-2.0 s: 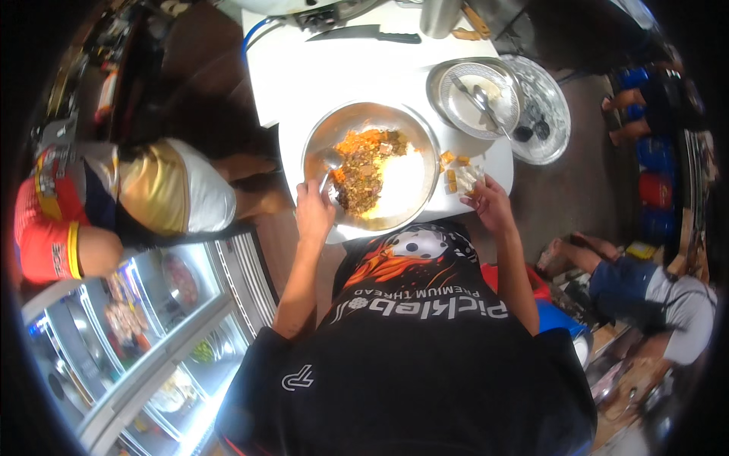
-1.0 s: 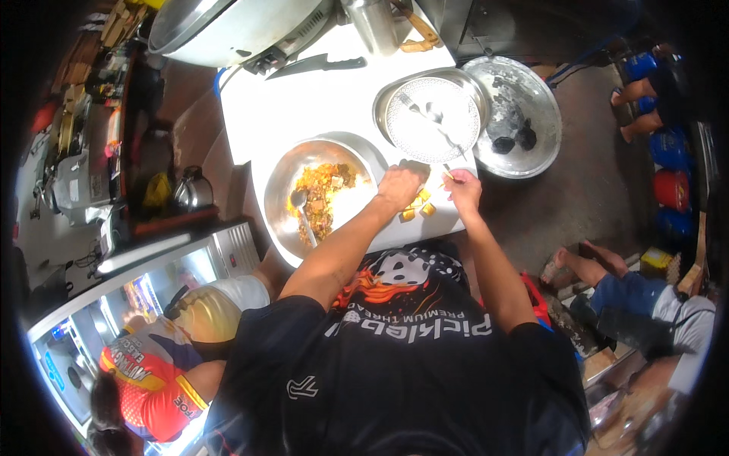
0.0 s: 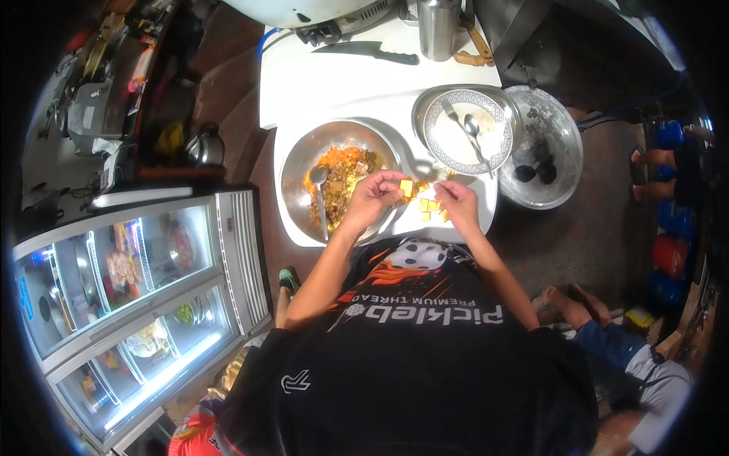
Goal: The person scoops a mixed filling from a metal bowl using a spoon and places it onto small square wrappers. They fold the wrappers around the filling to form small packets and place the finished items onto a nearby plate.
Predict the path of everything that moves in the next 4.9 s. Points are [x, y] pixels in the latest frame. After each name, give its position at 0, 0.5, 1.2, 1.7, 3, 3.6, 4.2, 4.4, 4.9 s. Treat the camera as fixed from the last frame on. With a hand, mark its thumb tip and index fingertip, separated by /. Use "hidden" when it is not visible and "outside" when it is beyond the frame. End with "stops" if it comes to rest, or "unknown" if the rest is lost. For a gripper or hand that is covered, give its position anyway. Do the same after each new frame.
gold-wrapped bouillon cube: [407, 187] [395, 185] [397, 192] [389, 182] [395, 184] [387, 190] [372, 190] [364, 185] [360, 200]
left hand: [402, 193]/[404, 176] [389, 191]/[397, 178] [387, 192]/[392, 180] [380, 183]/[386, 174] [384, 192]/[385, 183] [372, 203]/[374, 195] [355, 194]/[352, 190] [366, 194]/[353, 186] [356, 207]/[353, 192]
right hand: [437, 188]/[435, 184] [398, 193]/[399, 178] [394, 203]/[399, 188] [396, 188]/[403, 181] [403, 178]/[403, 173] [400, 184]/[397, 169] [385, 180]/[382, 182] [378, 185]/[377, 186] [370, 205]/[370, 201]

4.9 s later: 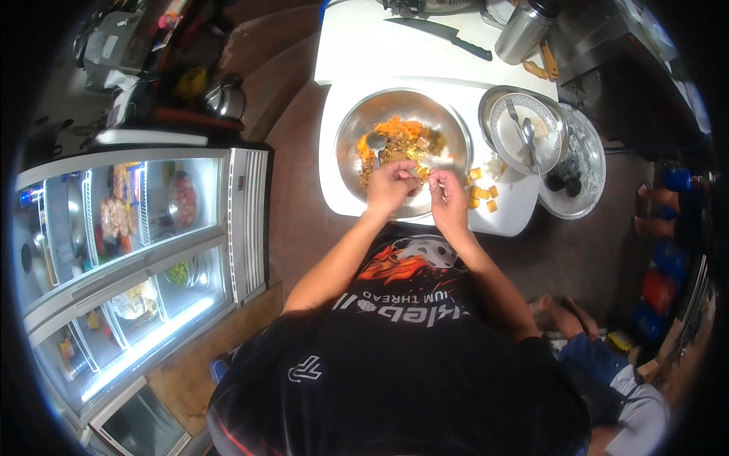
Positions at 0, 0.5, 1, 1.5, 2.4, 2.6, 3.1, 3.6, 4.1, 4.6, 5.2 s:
metal spoon: [376, 153] [376, 153] [376, 153] [376, 153] [376, 153] [376, 153] [373, 156] [370, 154] [401, 160] stops
gold-wrapped bouillon cube: [423, 173] [423, 171] [422, 165] [424, 140] [426, 132] [428, 135] [444, 146] [445, 142] [435, 142] [436, 154] [441, 159]
left hand: [417, 180]/[414, 165] [415, 176]/[420, 165] [408, 164]/[412, 156] [409, 138]/[415, 136] [413, 136]/[415, 128] [415, 136]/[419, 127] [376, 170]/[373, 167] [364, 181]/[361, 168] [380, 176]/[381, 173] [376, 171]/[380, 168] [380, 173]/[385, 172]
right hand: [433, 180]/[434, 177] [437, 174]/[437, 164] [440, 166]/[434, 165] [438, 142]/[433, 141] [441, 138]/[433, 142] [439, 137]/[433, 141] [457, 143]/[449, 146] [458, 141]/[451, 141] [448, 141]/[444, 140] [447, 152]/[442, 158] [455, 151]/[450, 157]

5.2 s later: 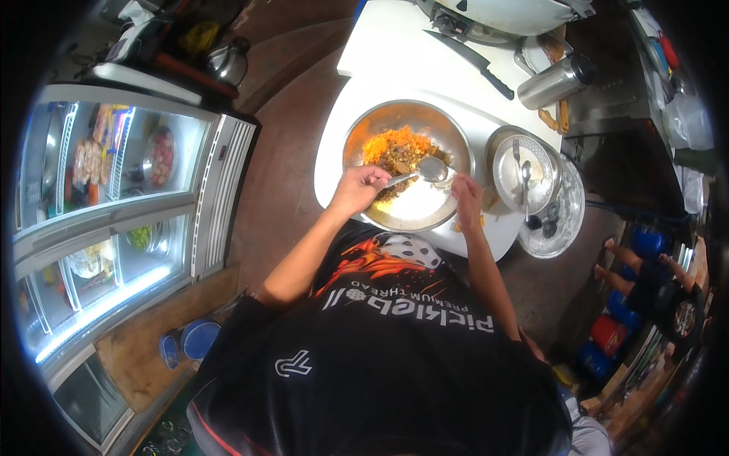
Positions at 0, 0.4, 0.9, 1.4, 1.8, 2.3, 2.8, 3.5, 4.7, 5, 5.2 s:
metal spoon: [413, 174] [408, 169] [409, 176] [406, 183] [402, 183] [376, 155] [375, 162] [388, 162] [383, 157] stops
empty cube wrapper: [489, 198] [489, 198] [489, 198] [489, 198] [489, 198] [489, 198] [481, 198] [515, 173] hidden hidden hidden
gold-wrapped bouillon cube: [444, 180] [443, 179] [445, 182] [443, 183] [439, 183] [496, 179] [524, 159] [524, 159] hidden hidden hidden
gold-wrapped bouillon cube: hidden hidden hidden hidden hidden hidden hidden hidden [459, 213] [446, 208] [442, 208]
left hand: [382, 180]/[386, 180] [379, 176]/[380, 175] [379, 178]/[381, 176] [379, 183]/[382, 180] [374, 180]/[378, 177] [352, 168]/[352, 163] [356, 190]/[359, 177] [378, 191]/[381, 175] [455, 219]/[462, 208] [441, 213]/[451, 200] [431, 215]/[441, 202]
right hand: [457, 175]/[451, 180] [459, 178]/[452, 179] [459, 178]/[452, 178] [454, 183]/[448, 184] [451, 182]/[445, 184] [504, 184]/[501, 181] [485, 211]/[485, 211] [516, 191]/[511, 191] [457, 220]/[462, 205] [445, 213]/[452, 200] [442, 210]/[448, 197]

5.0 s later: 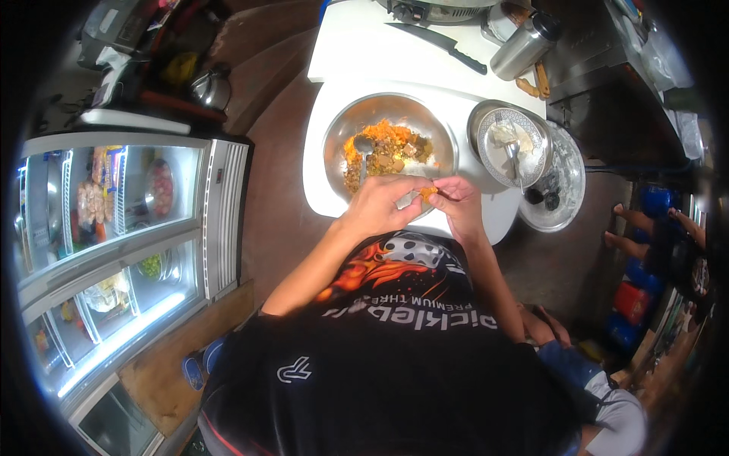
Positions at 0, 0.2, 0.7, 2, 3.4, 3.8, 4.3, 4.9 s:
gold-wrapped bouillon cube: [427, 193] [417, 192] [399, 190] [391, 178] [403, 173] [401, 161] [406, 151] [398, 144]
left hand: [421, 198]/[428, 183] [411, 201]/[418, 187] [393, 195]/[396, 189] [385, 180]/[387, 173] [392, 174]/[390, 161] [392, 152]/[391, 145] [393, 145]/[397, 148] [388, 139]/[391, 137]
right hand: [429, 198]/[433, 183] [425, 195]/[428, 182] [413, 194]/[413, 183] [409, 182]/[410, 172] [427, 166]/[424, 165] [425, 157]/[422, 157] [424, 153]/[421, 151] [415, 145]/[412, 148]

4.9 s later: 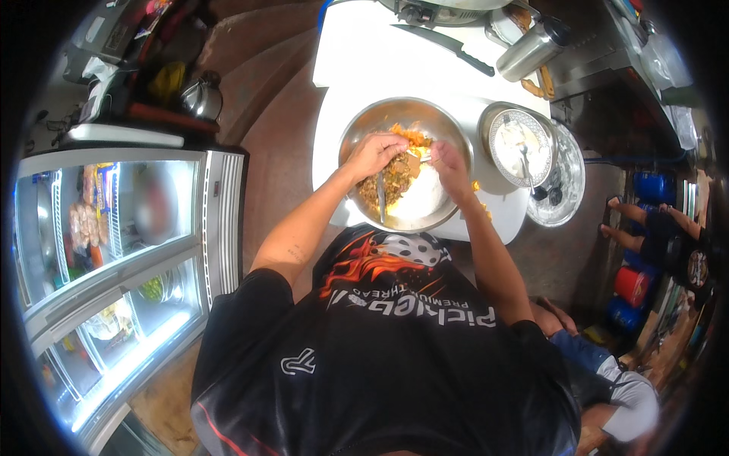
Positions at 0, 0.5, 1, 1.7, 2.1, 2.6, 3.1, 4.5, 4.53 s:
gold-wrapped bouillon cube: [418, 150] [433, 150] [522, 155] stops
gold-wrapped bouillon cube: hidden hidden hidden [470, 199] [434, 188] [431, 191] [426, 186] [420, 197] [421, 196]
left hand: [404, 145]/[405, 143] [400, 143]/[403, 135] [368, 155]/[372, 147] [412, 183]/[415, 175] [428, 196]/[437, 183] [427, 196]/[435, 184] [416, 183]/[420, 171] [411, 191]/[415, 186] [412, 192]/[416, 187]
right hand: [431, 150]/[427, 153] [447, 148]/[446, 148] [517, 184]/[524, 175] [468, 207]/[470, 193] [437, 195]/[434, 175] [431, 199]/[431, 180] [430, 191]/[429, 180] [432, 199]/[435, 194] [433, 199]/[436, 194]

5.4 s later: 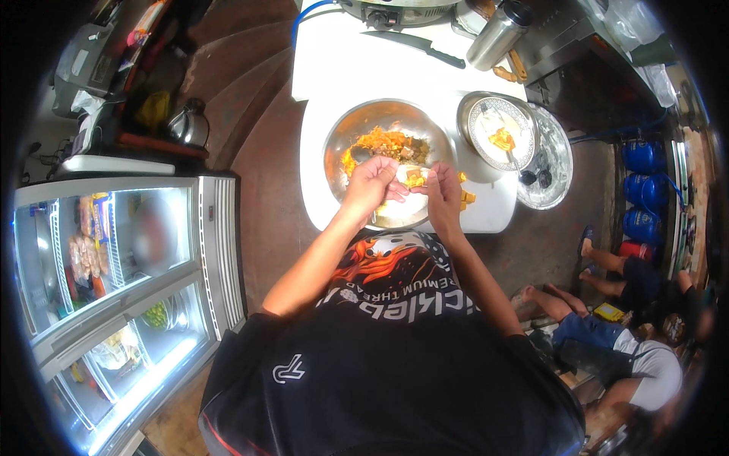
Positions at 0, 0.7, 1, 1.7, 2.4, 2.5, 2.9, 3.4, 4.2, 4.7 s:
gold-wrapped bouillon cube: [413, 178] [414, 172] [415, 167] [415, 149] [407, 143] [406, 142] [486, 124] [503, 130] stops
gold-wrapped bouillon cube: hidden hidden hidden hidden hidden hidden [469, 198] [472, 197] [436, 169] [425, 175]
left hand: [397, 163]/[400, 171] [402, 170]/[403, 177] [402, 169]/[404, 171] [403, 152]/[404, 150] [394, 143]/[395, 142] [395, 143]/[395, 142] [367, 140]/[369, 136] [345, 157]/[347, 153] [428, 180]/[429, 162] [416, 179]/[419, 167]
right hand: [430, 173]/[427, 170] [428, 170]/[424, 169] [432, 165]/[427, 164] [426, 154]/[422, 155] [424, 148]/[425, 144] [424, 147]/[425, 144] [494, 141]/[492, 139] [473, 198]/[477, 187] [436, 182]/[436, 165] [425, 186]/[428, 166]

